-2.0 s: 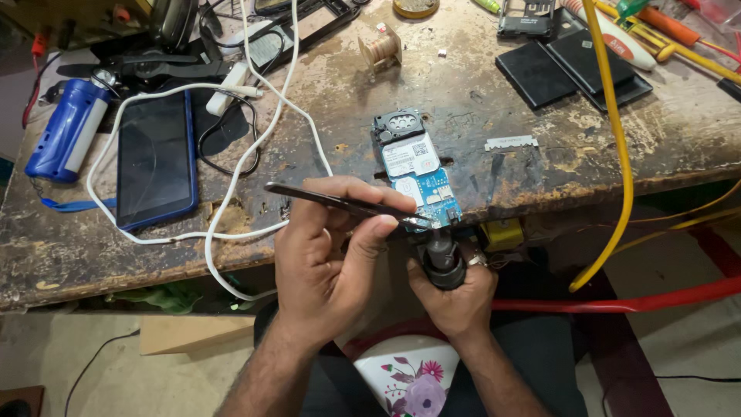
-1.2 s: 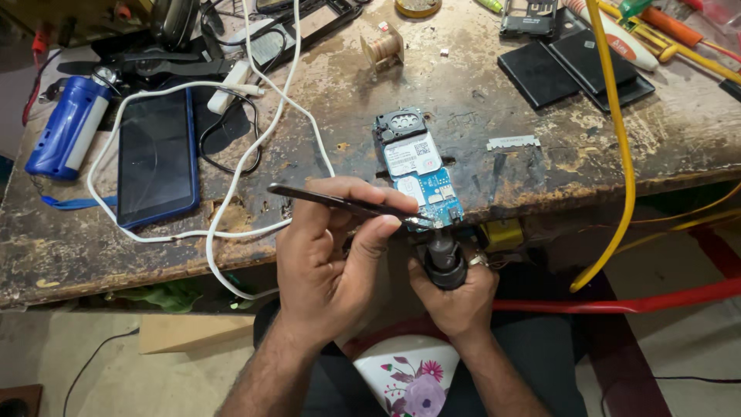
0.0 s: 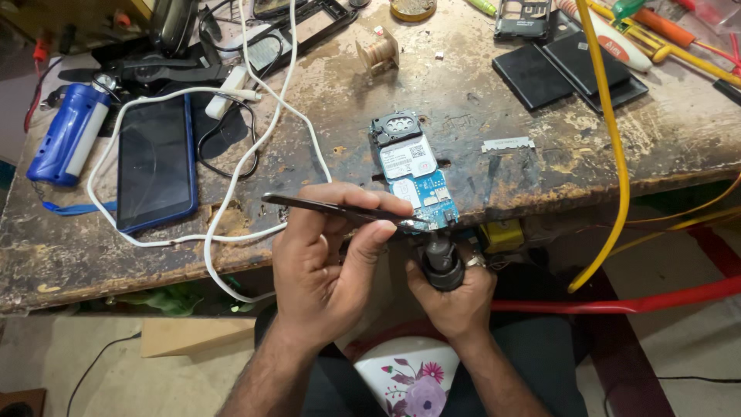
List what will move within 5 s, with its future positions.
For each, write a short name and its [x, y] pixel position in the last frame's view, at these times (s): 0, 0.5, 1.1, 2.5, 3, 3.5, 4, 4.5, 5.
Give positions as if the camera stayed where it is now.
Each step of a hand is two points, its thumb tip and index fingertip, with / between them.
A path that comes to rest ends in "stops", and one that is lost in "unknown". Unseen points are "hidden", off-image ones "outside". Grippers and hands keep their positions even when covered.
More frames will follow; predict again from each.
metal tweezers: [345, 211] [346, 211] [340, 211] [318, 203] [321, 204] stops
left hand: [384, 227]/[367, 201] [385, 227]/[368, 200] [380, 225]/[360, 199] [358, 218]/[339, 192] [360, 218]/[341, 193] stops
right hand: [411, 263]/[430, 239] [411, 262]/[432, 235] [412, 262]/[431, 238] [411, 260]/[430, 243] [411, 258]/[431, 238] [409, 254]/[425, 234] [408, 256]/[422, 245] [408, 256]/[422, 249] [411, 260]/[425, 257]

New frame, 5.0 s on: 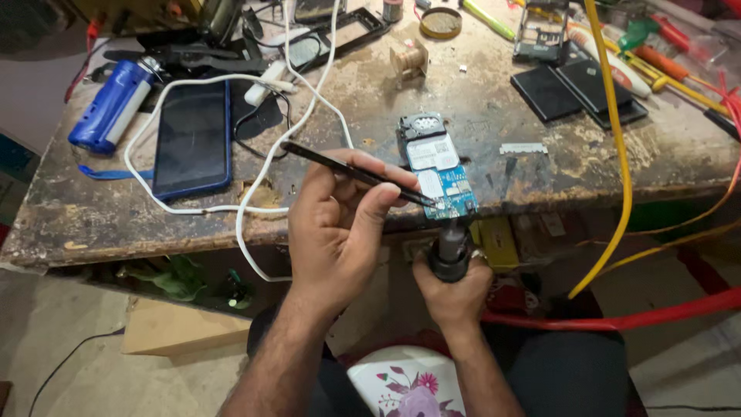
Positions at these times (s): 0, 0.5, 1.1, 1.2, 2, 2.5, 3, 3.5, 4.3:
right hand: [420, 254]/[433, 253] [422, 253]/[436, 249] [423, 251]/[437, 249] [423, 251]/[437, 248] [427, 247]/[443, 233] [428, 246]/[443, 235] [422, 251]/[436, 245] [419, 252]/[426, 242] [418, 254]/[425, 242]

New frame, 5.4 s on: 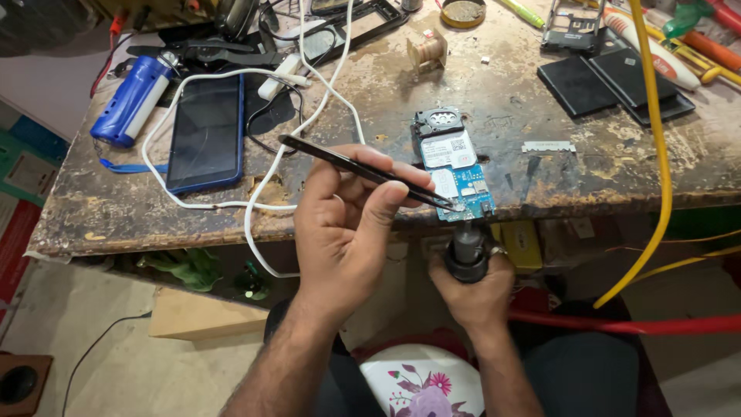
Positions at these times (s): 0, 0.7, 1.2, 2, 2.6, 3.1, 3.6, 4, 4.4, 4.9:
metal tweezers: [367, 173] [373, 175] [376, 176] [374, 175] [375, 174] [382, 177] stops
left hand: [397, 188]/[384, 163] [401, 191]/[388, 167] [404, 193]/[391, 167] [405, 193]/[391, 167] [404, 191]/[391, 166] [411, 195]/[399, 168] stops
right hand: [432, 256]/[445, 251] [438, 251]/[457, 233] [438, 250]/[461, 231] [432, 256]/[451, 239] [439, 254]/[454, 248] [440, 254]/[456, 247] [437, 254]/[453, 246] [436, 253]/[452, 249] [437, 255]/[452, 246] [437, 254]/[454, 243]

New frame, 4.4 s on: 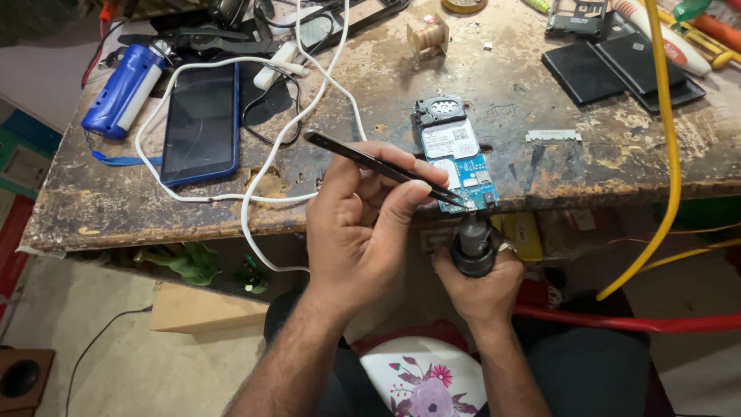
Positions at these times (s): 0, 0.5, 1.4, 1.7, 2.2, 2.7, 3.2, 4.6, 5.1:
left hand: [419, 187]/[406, 161] [417, 186]/[404, 160] [419, 185]/[406, 159] [417, 184]/[406, 158] [426, 189]/[413, 161] [428, 191]/[417, 166] [431, 195]/[417, 167] [430, 197]/[417, 166] [420, 190]/[408, 163]

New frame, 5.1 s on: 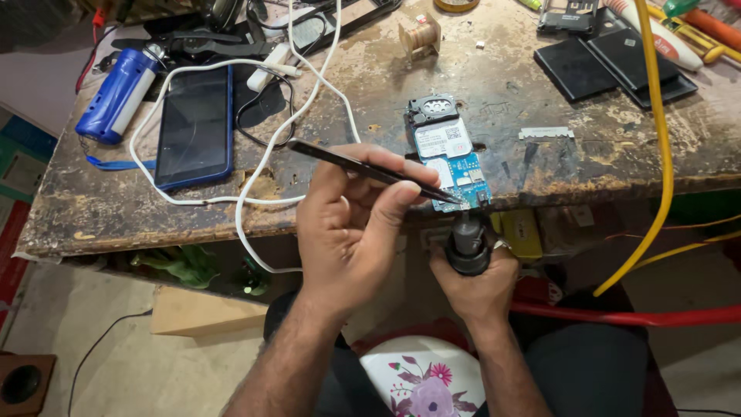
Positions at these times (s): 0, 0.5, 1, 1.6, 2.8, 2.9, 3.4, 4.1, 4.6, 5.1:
metal tweezers: [375, 173] [378, 172] [385, 170] [387, 173] [383, 172] [385, 171] [387, 172] [408, 327] [423, 321] [442, 318]
left hand: [412, 190]/[399, 164] [411, 187]/[402, 163] [416, 188]/[408, 165] [419, 190]/[410, 166] [413, 190]/[404, 165] [415, 190]/[406, 165] [415, 190]/[407, 164] [435, 299]/[413, 293] [436, 301]/[428, 292] [452, 309]/[450, 290]
right hand: [435, 246]/[450, 236] [436, 247]/[452, 240] [438, 245]/[456, 237] [437, 247]/[455, 239] [436, 248]/[453, 237] [436, 248]/[452, 238] [435, 247]/[449, 237] [439, 256]/[454, 259] [441, 264]/[456, 249] [446, 257]/[459, 258]

